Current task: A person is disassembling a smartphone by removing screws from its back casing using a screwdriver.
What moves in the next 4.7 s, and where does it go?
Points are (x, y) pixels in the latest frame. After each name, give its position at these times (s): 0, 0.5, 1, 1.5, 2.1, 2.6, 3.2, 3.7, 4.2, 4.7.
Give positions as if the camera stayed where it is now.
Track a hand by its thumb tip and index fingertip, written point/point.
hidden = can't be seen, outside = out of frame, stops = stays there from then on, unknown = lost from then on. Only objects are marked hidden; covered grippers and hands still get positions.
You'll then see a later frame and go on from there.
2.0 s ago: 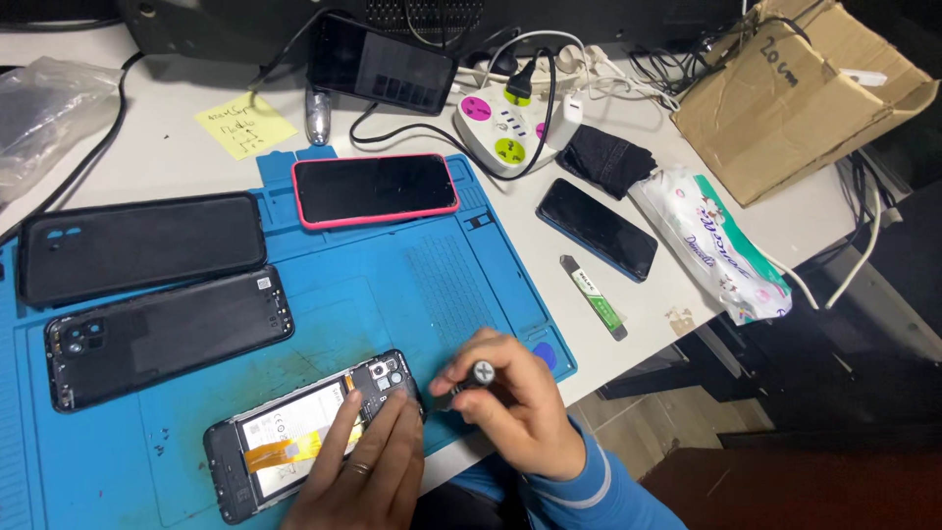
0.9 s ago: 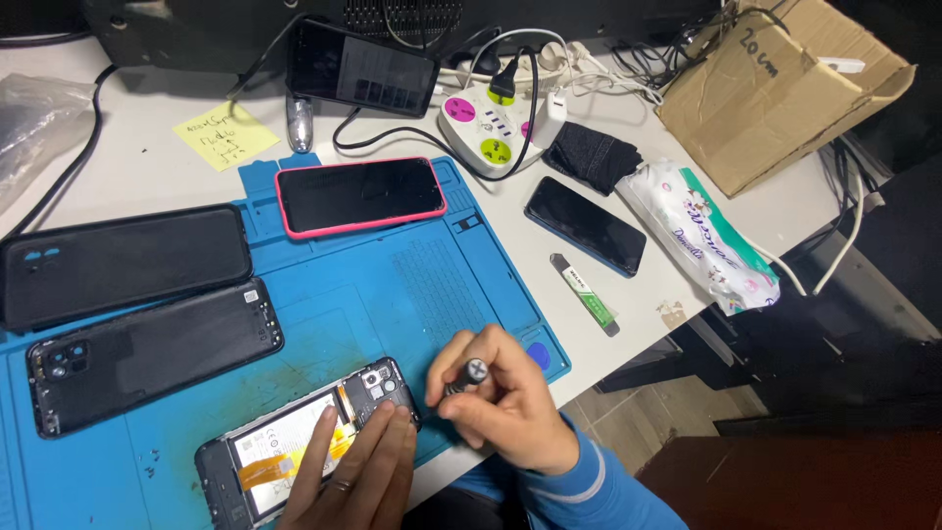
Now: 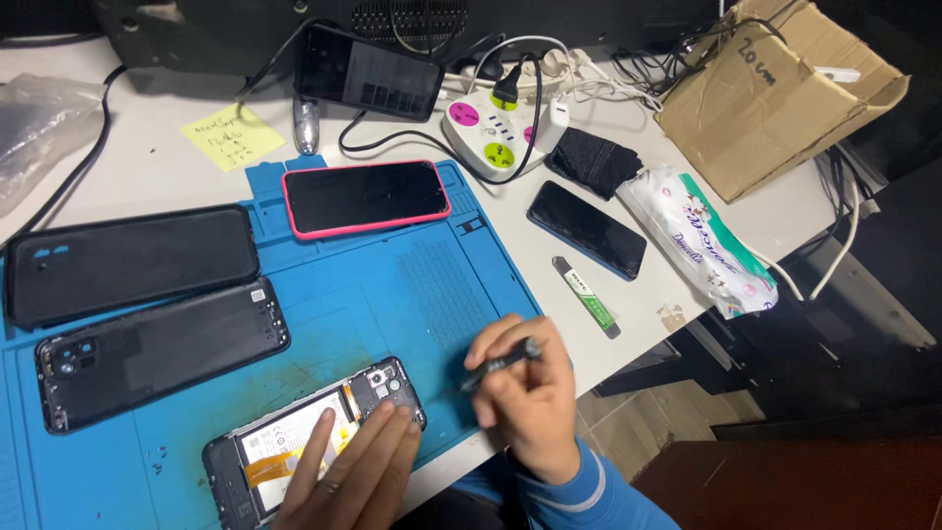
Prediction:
black precision screwdriver: (496, 365) (480, 377) (472, 380) (467, 384) (468, 382) (475, 392) (477, 412) (468, 404) (474, 402) (479, 404)
left hand: (398, 473)/(419, 429) (409, 476)/(418, 438) (412, 466)/(415, 428) (407, 463)/(414, 429) (405, 482)/(407, 438) (384, 477)/(398, 441) (261, 486)/(272, 466) (111, 523)/(119, 486) (130, 488)/(132, 485) (163, 474)/(146, 481)
right hand: (491, 371)/(498, 356) (484, 371)/(487, 361) (471, 377)/(478, 367) (458, 388)/(466, 379) (470, 376)/(475, 372) (477, 390)/(482, 382) (495, 414)/(488, 394) (481, 398)/(478, 386) (485, 398)/(482, 385) (490, 404)/(483, 392)

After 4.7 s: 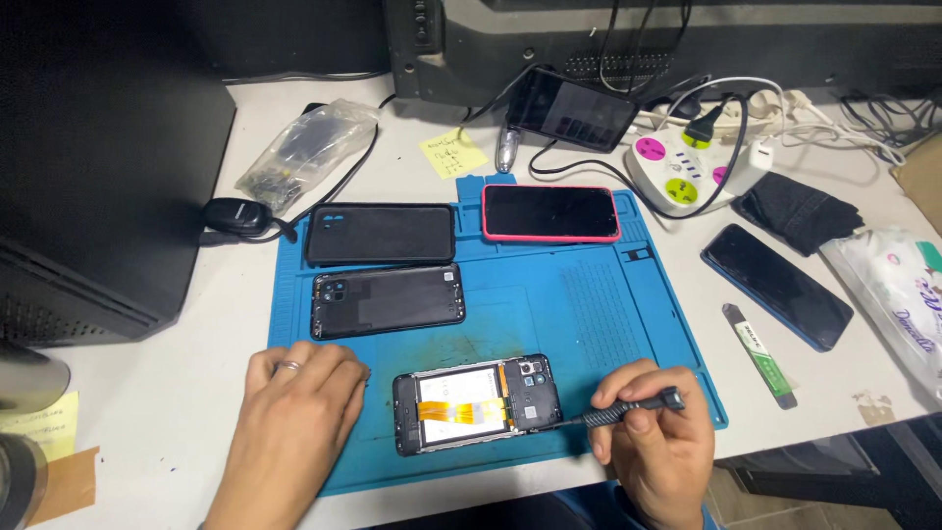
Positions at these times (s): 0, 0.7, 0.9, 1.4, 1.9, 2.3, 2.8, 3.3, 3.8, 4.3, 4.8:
black precision screwdriver: (624, 409) (648, 377) (655, 379) (662, 381) (662, 383) (646, 392) (622, 401) (616, 402) (601, 391) (606, 387) (607, 375)
left hand: (368, 384)/(357, 385) (495, 436)/(501, 439) (551, 418)/(556, 422) (567, 417)/(563, 422) (557, 424)/(563, 423) (549, 445)/(555, 423) (552, 449)/(558, 425) (542, 446)/(553, 426) stops
right hand: (637, 411)/(629, 401) (659, 371)/(657, 366) (664, 374)/(656, 369) (671, 378)/(661, 373) (672, 379)/(660, 374) (651, 385)/(642, 383) (628, 395)/(618, 393) (616, 401)/(611, 397) (601, 395)/(595, 391) (585, 394)/(621, 390) (610, 384)/(590, 368)

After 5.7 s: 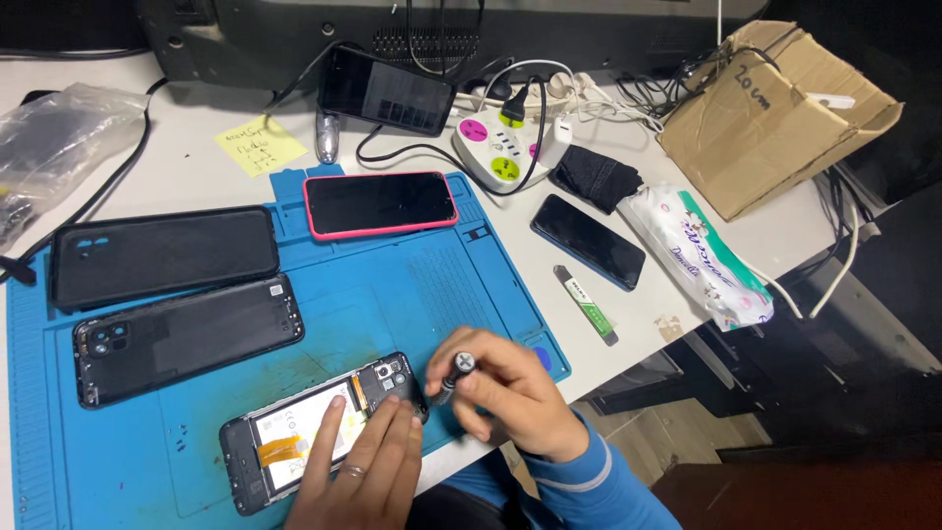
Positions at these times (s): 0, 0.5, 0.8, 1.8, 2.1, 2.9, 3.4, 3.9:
black precision screwdriver: (455, 374) (456, 385) (455, 378) (457, 389) (494, 359) (495, 362) (493, 365) (493, 355)
left hand: (413, 450)/(417, 423) (413, 456)/(419, 426) (410, 453)/(417, 425) (405, 463)/(418, 424) (391, 471)/(414, 421) (168, 426)/(168, 413) (189, 436)/(184, 447) (220, 442)/(211, 443)
right hand: (463, 374)/(441, 376) (458, 391)/(450, 383) (465, 377)/(447, 368) (457, 394)/(471, 391) (495, 357)/(505, 344) stops

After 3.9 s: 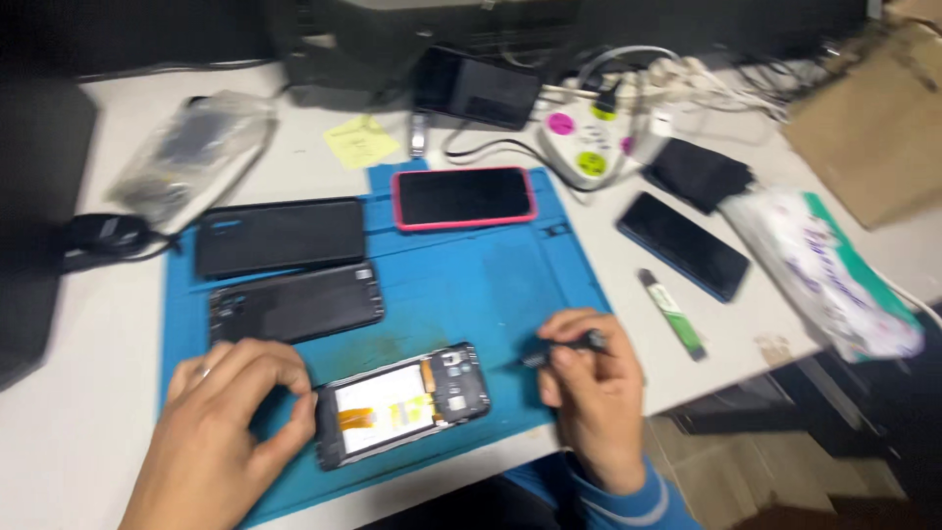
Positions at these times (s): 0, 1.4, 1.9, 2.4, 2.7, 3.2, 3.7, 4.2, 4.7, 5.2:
black precision screwdriver: (556, 352) (559, 355) (561, 356) (552, 360) (550, 361) (534, 364) (527, 367) (504, 359) (505, 360) (513, 357)
left hand: (307, 399)/(299, 399) (488, 392)/(484, 389) (485, 392)/(485, 391) (474, 409)/(486, 390) (471, 408)/(483, 392) (451, 419)/(475, 396) (450, 424)/(470, 402) (456, 432)/(473, 397) stops
right hand: (559, 348)/(563, 344) (562, 350)/(566, 344) (564, 351)/(567, 345) (557, 353)/(559, 349) (555, 353)/(556, 349) (537, 359)/(541, 354) (528, 363)/(534, 357) (514, 356)/(490, 354) (505, 363)/(497, 360) (500, 361)/(528, 358)

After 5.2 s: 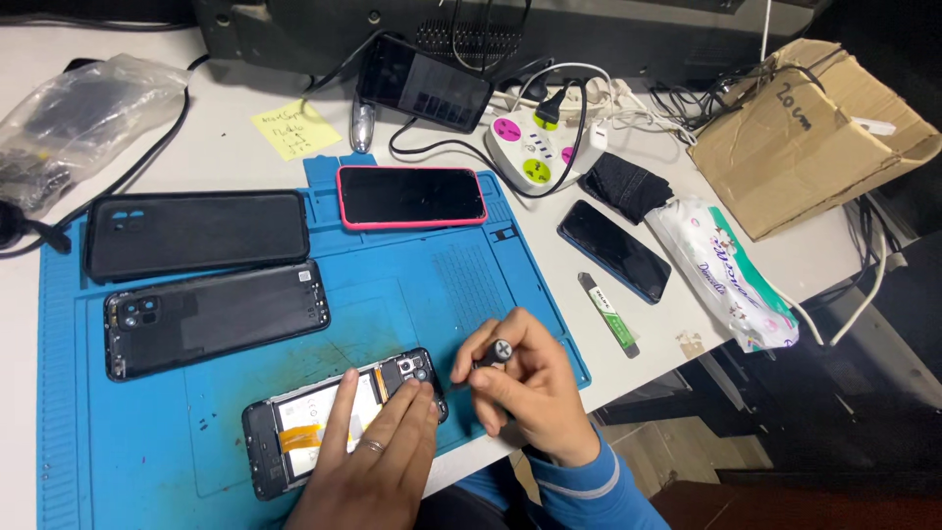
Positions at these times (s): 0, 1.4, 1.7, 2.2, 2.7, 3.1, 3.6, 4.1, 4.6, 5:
left hand: (420, 442)/(439, 405) (424, 441)/(438, 403) (425, 437)/(437, 404) (426, 441)/(437, 405) (421, 440)/(434, 404) (428, 440)/(435, 405) (418, 445)/(419, 432) (397, 495)/(433, 451) (436, 475)/(415, 484) (442, 473)/(423, 471)
right hand: (474, 368)/(500, 363) (483, 368)/(477, 370) (494, 365)/(476, 345) (482, 369)/(469, 371) (481, 373)/(465, 370) (466, 366)/(482, 362) (477, 381)/(472, 379) (473, 370)/(468, 349) (469, 387)/(475, 375) (477, 371)/(464, 356)

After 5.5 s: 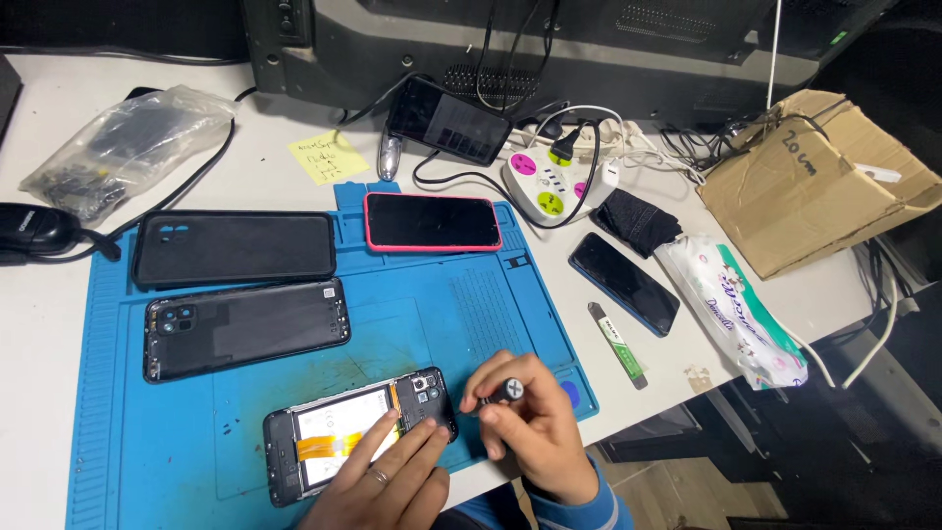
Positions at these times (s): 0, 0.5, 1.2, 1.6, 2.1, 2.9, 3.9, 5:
black precision screwdriver: (493, 397) (492, 391) (538, 385) (541, 383) (540, 386) (530, 374) stops
left hand: (452, 491)/(435, 489) (445, 485)/(431, 491) (429, 508)/(437, 497) (237, 421)/(225, 427) (221, 440)/(220, 448) (365, 425)/(363, 422) (469, 403)/(455, 405) (453, 401)/(452, 392)
right hand: (486, 403)/(487, 398) (483, 398)/(504, 392) (528, 382)/(546, 378) (526, 384)/(543, 381) (519, 387)/(543, 382) (525, 368)/(539, 368) (529, 363)/(544, 367) (524, 364)/(533, 361)

